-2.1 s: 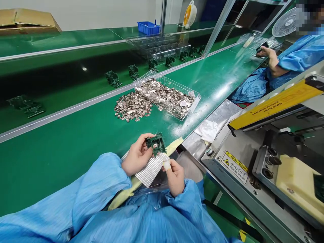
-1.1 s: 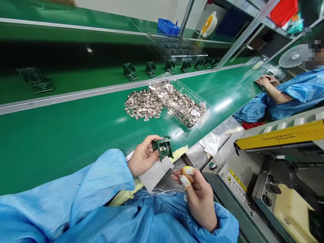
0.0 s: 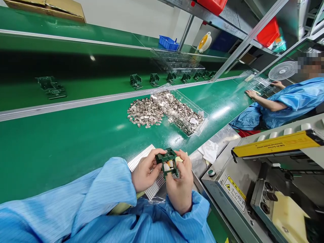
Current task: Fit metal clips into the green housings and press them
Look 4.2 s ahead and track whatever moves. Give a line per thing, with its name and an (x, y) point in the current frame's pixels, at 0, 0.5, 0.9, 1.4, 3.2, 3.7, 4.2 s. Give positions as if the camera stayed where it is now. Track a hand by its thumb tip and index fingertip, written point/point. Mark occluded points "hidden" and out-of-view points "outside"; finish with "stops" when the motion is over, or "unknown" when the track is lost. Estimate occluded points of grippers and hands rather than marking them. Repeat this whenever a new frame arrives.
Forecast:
green plastic housing: (167, 162) (169, 164) (250, 224) hidden outside hidden hidden
green plastic housing: (320, 232) (320, 232) (320, 232) (320, 232) (203, 175) (122, 111) (106, 82)
left hand: (163, 165)/(166, 154) (165, 165)/(164, 153) (216, 211)/(214, 191) outside (200, 189)/(215, 169) (122, 115)/(118, 103) (113, 85)/(101, 78)
right hand: (170, 167)/(169, 165) (178, 169)/(179, 157) (229, 230)/(223, 185) outside unknown

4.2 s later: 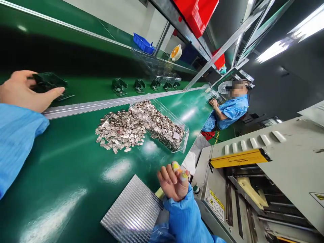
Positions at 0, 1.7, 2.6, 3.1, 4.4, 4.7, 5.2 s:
green plastic housing: (50, 84) (88, 80) stops
green plastic housing: hidden (35, 130) (123, 180) (130, 185) (145, 204) (147, 211) (147, 212)
left hand: (63, 90)/(35, 75) (69, 145)/(43, 128) (135, 196)/(119, 177) (141, 202)/(127, 183) (151, 227)/(143, 191) (151, 229)/(148, 195) (147, 218)/(148, 198)
right hand: (186, 169)/(174, 177) (147, 156)/(145, 153) (165, 191)/(161, 189) (167, 199)/(158, 194) (155, 214)/(163, 196) (153, 215)/(161, 200) (149, 216)/(158, 201)

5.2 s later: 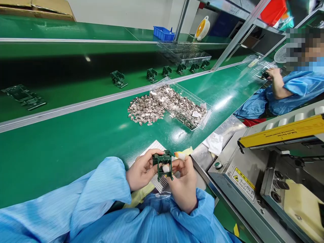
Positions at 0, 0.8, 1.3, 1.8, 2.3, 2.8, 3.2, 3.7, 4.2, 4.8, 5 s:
green plastic housing: (163, 164) (161, 165) (162, 166) (162, 171) (166, 155) (172, 152) (171, 151) (171, 152) (169, 147) (169, 150) (171, 153)
left hand: (162, 165)/(164, 155) (162, 166)/(161, 156) (163, 168)/(162, 157) (160, 174)/(163, 162) (168, 159)/(165, 147) (172, 155)/(170, 144) (170, 154)/(170, 144) (171, 154)/(170, 144) (172, 153)/(167, 141) (167, 153)/(167, 142) (168, 155)/(169, 144)
right hand: (166, 169)/(173, 159) (162, 166)/(169, 159) (162, 167)/(168, 157) (161, 172)/(169, 165) (183, 177)/(178, 176) (179, 168)/(176, 176) (178, 169)/(174, 176) (180, 178)/(176, 183) (188, 179)/(184, 174) (184, 162)/(180, 158) (178, 161)/(173, 155)

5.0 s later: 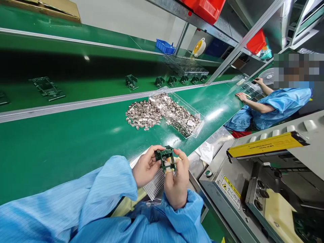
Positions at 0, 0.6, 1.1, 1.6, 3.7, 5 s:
green plastic housing: (304, 228) (304, 228) (304, 228) (322, 239) (112, 81) (124, 83)
green plastic housing: (166, 159) (168, 161) (184, 188) outside hidden hidden
green plastic housing: hidden hidden hidden hidden (64, 85) (97, 96)
left hand: (162, 161)/(165, 150) (164, 164)/(166, 154) (181, 190)/(188, 172) outside (118, 85)/(108, 74) (110, 106)/(99, 98)
right hand: (172, 167)/(168, 161) (168, 161)/(173, 155) (188, 212)/(195, 178) outside unknown

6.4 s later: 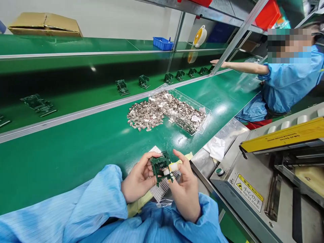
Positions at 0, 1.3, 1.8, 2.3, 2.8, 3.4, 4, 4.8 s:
green plastic housing: (161, 167) (168, 186) (175, 157) (175, 157) (175, 157) (171, 157) (174, 165) (177, 170)
left hand: (165, 178)/(161, 158) (165, 187)/(166, 174) (177, 161)/(170, 149) (178, 162)/(171, 150) (175, 162)/(172, 150) (174, 161)/(169, 149) (173, 168)/(172, 156) (175, 172)/(171, 160)
right hand: (170, 175)/(167, 173) (167, 185)/(173, 184) (178, 177)/(174, 179) (179, 175)/(175, 180) (175, 180)/(172, 187) (183, 188)/(182, 189) (181, 176)/(180, 171) (180, 169)/(194, 159)

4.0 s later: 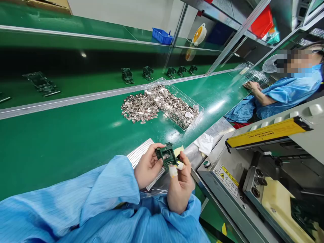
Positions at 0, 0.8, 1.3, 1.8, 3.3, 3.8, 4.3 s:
green plastic housing: (309, 215) (309, 215) (309, 215) outside (212, 181) (113, 82) (120, 74)
green plastic housing: (166, 155) (168, 160) (245, 240) outside outside hidden hidden
left hand: (165, 158)/(164, 147) (167, 162)/(163, 151) (206, 209)/(212, 187) outside (207, 191)/(217, 176) (119, 83)/(108, 75) (159, 141)/(159, 133)
right hand: (172, 166)/(171, 161) (171, 160)/(185, 151) outside/(244, 204) outside unknown

